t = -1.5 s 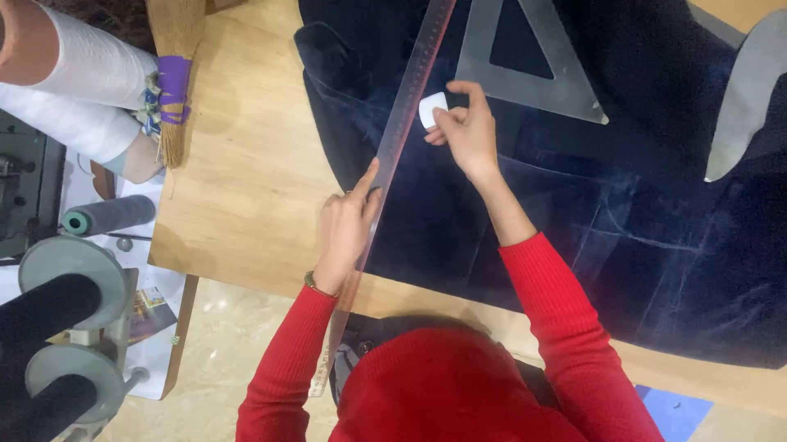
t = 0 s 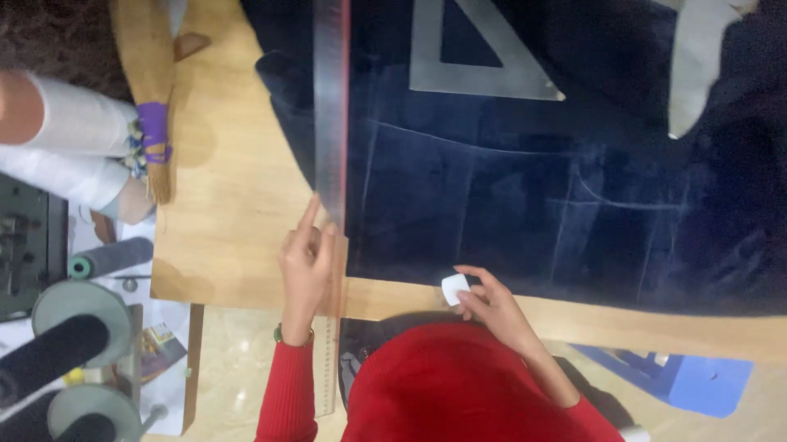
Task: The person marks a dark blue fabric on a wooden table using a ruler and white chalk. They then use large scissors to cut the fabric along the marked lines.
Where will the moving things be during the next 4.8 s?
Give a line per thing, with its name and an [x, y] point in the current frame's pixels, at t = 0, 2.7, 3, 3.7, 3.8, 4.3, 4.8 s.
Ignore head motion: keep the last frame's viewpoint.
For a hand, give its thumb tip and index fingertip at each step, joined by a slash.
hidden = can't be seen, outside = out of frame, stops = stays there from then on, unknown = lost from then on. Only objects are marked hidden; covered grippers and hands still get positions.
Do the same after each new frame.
long clear ruler with red edge: [330, 184] [550, 294] stops
white tailor's chalk: [455, 290] [740, 273] stops
dark blue cut fabric panel: hidden [692, 161] [613, 87] [551, 194] [541, 198] [529, 193] [530, 192]
left hand: [330, 228]/[315, 199] [488, 174]/[501, 168] [469, 152]/[474, 140] [447, 276]/[441, 267] [447, 277]/[443, 272] [425, 284]/[426, 272] [421, 287]/[421, 288]

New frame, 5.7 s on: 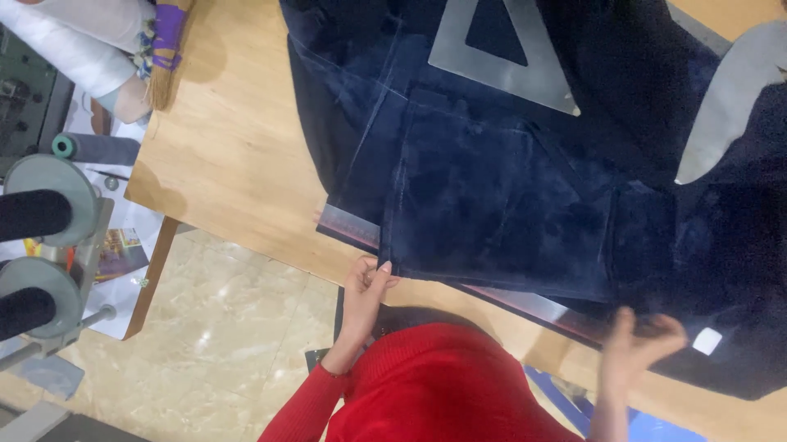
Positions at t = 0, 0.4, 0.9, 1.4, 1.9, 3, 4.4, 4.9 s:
long clear ruler with red edge: [492, 295] [499, 291] [467, 306] [454, 312] [466, 309] [441, 202] [272, 174] [293, 180]
white tailor's chalk: [707, 341] [707, 341] [707, 341] [707, 341] [707, 341] [705, 337] [503, 261] [501, 262]
left hand: [389, 264]/[386, 269] [387, 266]/[384, 266] [355, 261]/[355, 256] [409, 225]/[393, 204] [444, 177]/[450, 138] [398, 243]/[394, 250] [290, 231]/[302, 233] [303, 229]/[307, 228]
right hand: [628, 315]/[659, 320] [519, 325]/[541, 309] [520, 347]/[527, 325] [498, 333]/[507, 314] [503, 332]/[513, 312] [708, 345]/[714, 334] [499, 261]/[500, 260] [500, 260]/[500, 260]

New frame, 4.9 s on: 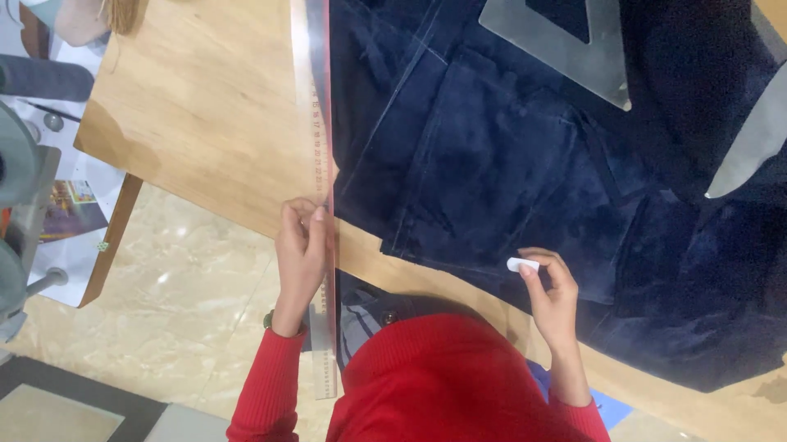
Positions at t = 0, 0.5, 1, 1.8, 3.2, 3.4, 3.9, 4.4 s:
long clear ruler with red edge: [317, 166] [386, 208] [386, 212] [384, 202] [330, 187] [319, 189] [372, 207] [419, 148]
white tailor's chalk: [523, 265] [526, 285] [508, 287] [512, 290] hidden hidden [480, 285] [504, 202]
left hand: [310, 211]/[313, 210] [384, 257]/[364, 259] [395, 252]/[377, 247] [395, 251]/[378, 240] [321, 233]/[338, 250] [316, 241]/[334, 258] [364, 228]/[374, 242] [423, 152]/[414, 151]
right hand: [522, 263]/[522, 262] [538, 265]/[522, 268] [489, 278]/[493, 274] [493, 281]/[494, 275] [444, 239]/[446, 200] [411, 234]/[406, 196] [465, 262]/[451, 243] [502, 203]/[499, 195]

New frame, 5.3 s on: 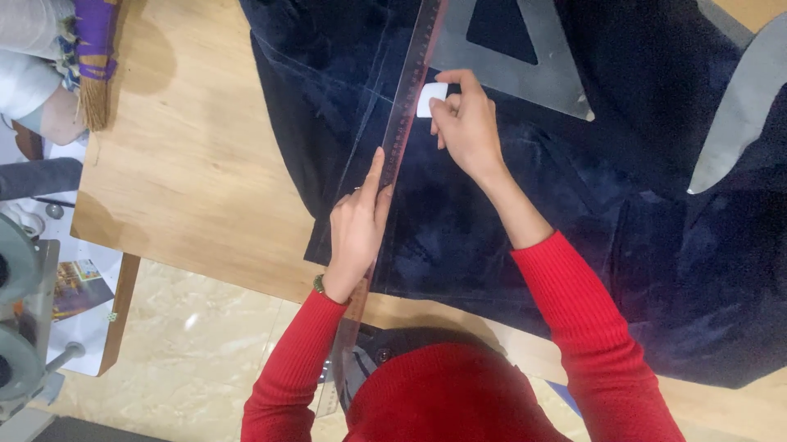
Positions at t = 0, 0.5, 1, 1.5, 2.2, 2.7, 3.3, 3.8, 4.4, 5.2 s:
long clear ruler with red edge: [382, 184] [378, 188] [316, 190] [359, 199] [378, 207] [376, 209] [369, 235] [370, 231] [299, 226] [231, 208]
white tailor's chalk: [432, 101] [421, 122] [463, 237] [460, 209] [430, 99] [398, 268] [412, 178] [401, 187] [503, 257] [679, 217]
left hand: [387, 188]/[378, 151] [384, 188]/[376, 151] [324, 214]/[297, 173] [366, 220]/[348, 187] [380, 208]/[371, 173] [379, 212]/[369, 174] [374, 242]/[362, 210] [374, 238]/[363, 207] [303, 239]/[277, 207] [381, 263]/[360, 240]
right hand: [437, 103]/[436, 84] [426, 127]/[425, 109] [472, 240]/[465, 220] [466, 208]/[460, 206] [434, 97]/[434, 84] [401, 268]/[392, 256] [412, 181]/[410, 162] [404, 189]/[399, 172] [513, 262]/[508, 237] [577, 163]/[584, 148]

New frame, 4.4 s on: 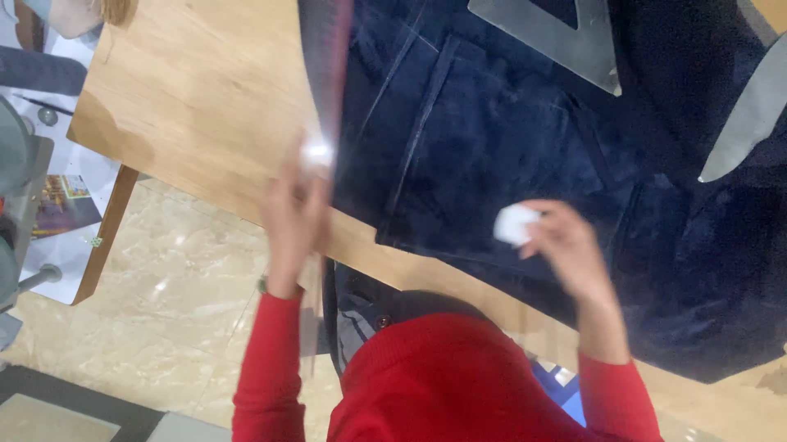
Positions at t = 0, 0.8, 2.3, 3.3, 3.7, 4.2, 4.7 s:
long clear ruler with red edge: [320, 160] [255, 124] stops
white tailor's chalk: [515, 225] [683, 208] stops
dark blue cut fabric panel: [539, 187] [539, 187] [646, 423] [488, 194] [495, 207] [512, 204] [532, 191]
left hand: [321, 175]/[300, 135] [397, 211]/[378, 185] [459, 395]/[471, 370] [430, 234]/[400, 228] [423, 243]/[434, 237] [418, 245]/[430, 241] [379, 229]/[377, 223]
right hand: [526, 228]/[523, 204] [603, 135]/[612, 120] outside [568, 245]/[600, 237] [555, 263]/[590, 252] [606, 233]/[649, 214] [438, 146]/[449, 110]

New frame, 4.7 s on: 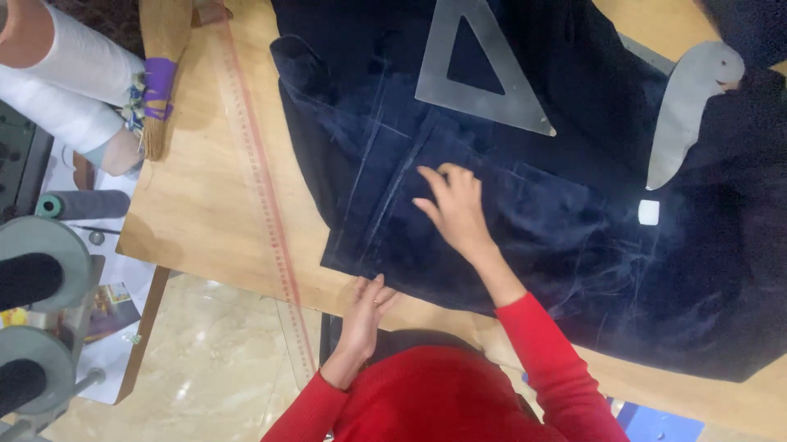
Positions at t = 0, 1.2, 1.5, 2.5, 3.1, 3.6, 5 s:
long clear ruler with red edge: [264, 199] [315, 195] [333, 192] [373, 218] [379, 210] [377, 206] [255, 199]
white tailor's chalk: [648, 212] [654, 209] [514, 196] [427, 151] [385, 244] [425, 155] [565, 140]
left hand: [382, 279]/[381, 274] [302, 239]/[304, 233] [324, 236]/[326, 221] [373, 216]/[375, 181] [372, 217]/[374, 181] [374, 216]/[375, 180] [358, 250]/[338, 230]
right hand: [419, 199]/[421, 170] [662, 210]/[668, 210] [529, 195]/[528, 192] [430, 156]/[434, 139] [391, 246]/[384, 232] [428, 159]/[431, 143] [509, 138]/[515, 131]

